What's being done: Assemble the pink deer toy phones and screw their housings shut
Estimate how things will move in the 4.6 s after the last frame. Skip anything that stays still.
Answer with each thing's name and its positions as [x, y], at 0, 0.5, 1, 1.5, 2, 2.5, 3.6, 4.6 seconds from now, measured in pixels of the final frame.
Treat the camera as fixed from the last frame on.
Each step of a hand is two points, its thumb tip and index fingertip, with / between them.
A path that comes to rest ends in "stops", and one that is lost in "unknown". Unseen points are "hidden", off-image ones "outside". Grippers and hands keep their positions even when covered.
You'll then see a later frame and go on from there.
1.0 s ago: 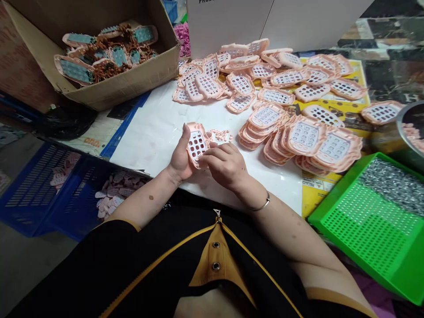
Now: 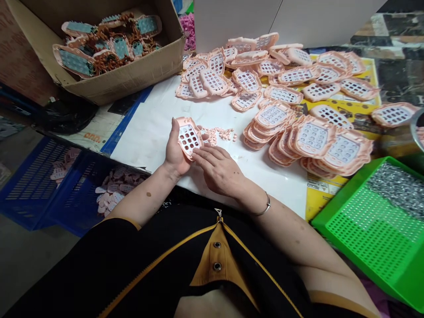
pink toy phone front shell: [189, 139] [185, 137] [182, 139] [169, 135] [174, 138] [182, 140] [187, 141] [187, 143]
keypad button sheet: hidden [203, 142] [203, 142] [193, 147] [206, 134] [198, 141] [187, 143] [182, 147]
left hand: [172, 116]/[195, 120] [159, 116]/[195, 120] [157, 120]/[194, 123] [144, 121]/[178, 118] [149, 121]/[185, 121] [166, 127]/[192, 123] [171, 154]/[202, 127] [166, 123]/[203, 126]
right hand: [204, 167]/[190, 156] [223, 148]/[213, 134] [222, 145]/[220, 140] [202, 149]/[197, 146] [212, 128]/[214, 130] [204, 141]/[205, 137] [187, 155]/[189, 145] [185, 166]/[180, 148]

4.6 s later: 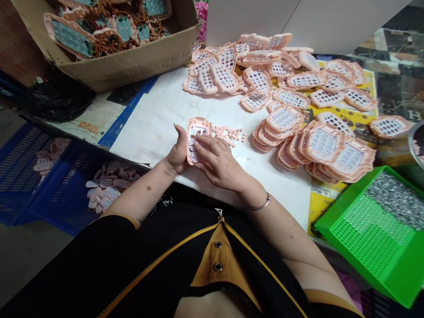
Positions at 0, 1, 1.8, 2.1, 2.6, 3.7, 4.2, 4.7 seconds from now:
pink toy phone front shell: [197, 140] [199, 140] [204, 149] [202, 150] [205, 151] [268, 101] [274, 118] [278, 127]
keypad button sheet: [196, 144] [197, 142] [202, 152] [202, 151] [205, 152] [267, 104] [273, 119] [278, 129]
left hand: [178, 117]/[215, 124] [182, 114]/[214, 119] [190, 135]/[215, 152] [190, 137]/[216, 151] unknown
right hand: [195, 165]/[190, 145] [198, 161]/[189, 155] [196, 162]/[203, 145] [207, 153]/[210, 154] [211, 143]/[211, 144] [212, 179]/[205, 175] [214, 180]/[204, 174] [205, 177]/[195, 174]

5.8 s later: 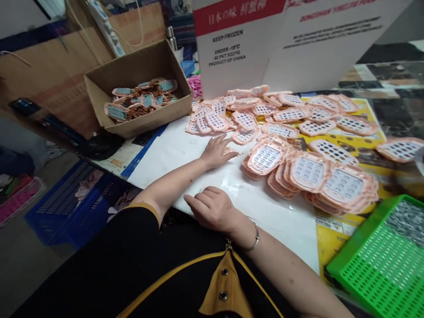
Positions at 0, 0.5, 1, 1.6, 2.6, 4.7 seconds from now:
bunch of pink antlered back shells: [141, 100] [141, 100] [142, 104] [141, 108] [142, 114] [149, 121]
left hand: [236, 153]/[232, 139] [166, 126]/[163, 118] [147, 130]/[149, 127] [133, 133]/[116, 126] [119, 129]/[100, 128] [134, 138]/[135, 120]
right hand: [192, 200]/[185, 198] [168, 156]/[164, 154] [153, 124]/[156, 127] [165, 135]/[166, 136] [141, 108]/[144, 107] [141, 128]/[147, 125]

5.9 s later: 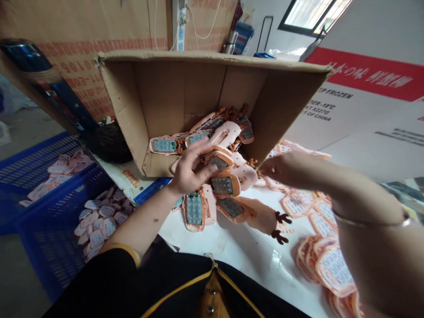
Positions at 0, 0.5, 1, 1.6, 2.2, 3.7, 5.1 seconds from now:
bunch of pink antlered back shells: [213, 172] [211, 176] [213, 183] [217, 201] [216, 200] [219, 207] [225, 193]
left hand: [214, 168]/[212, 144] [214, 127]/[202, 133] [221, 155]/[210, 139] [234, 202]/[239, 159] [203, 151]/[196, 135] [215, 169]/[219, 164] [208, 249]/[213, 208]
right hand: [256, 170]/[264, 171] [223, 109]/[229, 116] [228, 129]/[230, 141] [265, 186]/[249, 175] [275, 161]/[279, 163] [224, 147]/[225, 148] [235, 240]/[223, 219]

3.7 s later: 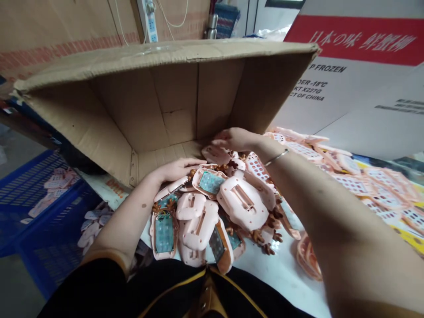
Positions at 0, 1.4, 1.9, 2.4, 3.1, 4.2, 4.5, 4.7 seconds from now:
bunch of pink antlered back shells: [215, 208] [218, 192] [227, 192] [224, 202] [217, 192] stops
pink antlered back shell with circuit board: hidden [251, 203] [257, 207] [265, 213] outside outside outside outside
left hand: [201, 172]/[207, 165] [201, 257]/[204, 213] [215, 262]/[206, 220] outside/[206, 253] outside outside [315, 303]/outside [319, 310]/outside
right hand: [210, 145]/[213, 146] [227, 248]/[213, 226] unknown

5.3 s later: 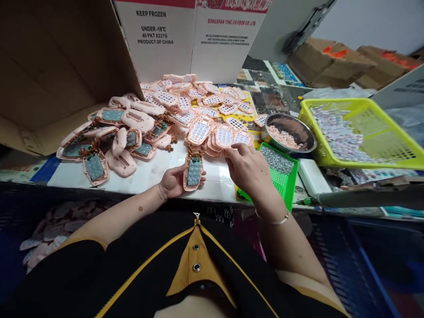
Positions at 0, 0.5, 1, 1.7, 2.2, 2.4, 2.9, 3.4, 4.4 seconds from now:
pink antlered back shell with circuit board: [193, 172] [186, 171] [184, 168] [195, 178] [192, 174] [193, 176] [190, 179] [196, 182] [192, 186]
pink toy phone front shell with keypad: [242, 140] [242, 141] [200, 171] [211, 181] [199, 175] [199, 176] [195, 179] [198, 182] [193, 185]
left hand: [187, 165]/[201, 171] [178, 166]/[196, 166] [171, 158]/[192, 156] [190, 171]/[203, 169] [205, 183]/[199, 171] [205, 185]/[202, 171] [204, 178]/[200, 165] [198, 167]/[199, 169] [191, 166]/[194, 166]
right hand: [229, 158]/[222, 156] [229, 150]/[222, 151] [206, 194]/[200, 195] [215, 192]/[204, 173] [193, 196]/[196, 166] [191, 197]/[195, 166] [186, 199]/[193, 169] [197, 185]/[198, 170] [203, 176]/[191, 180]

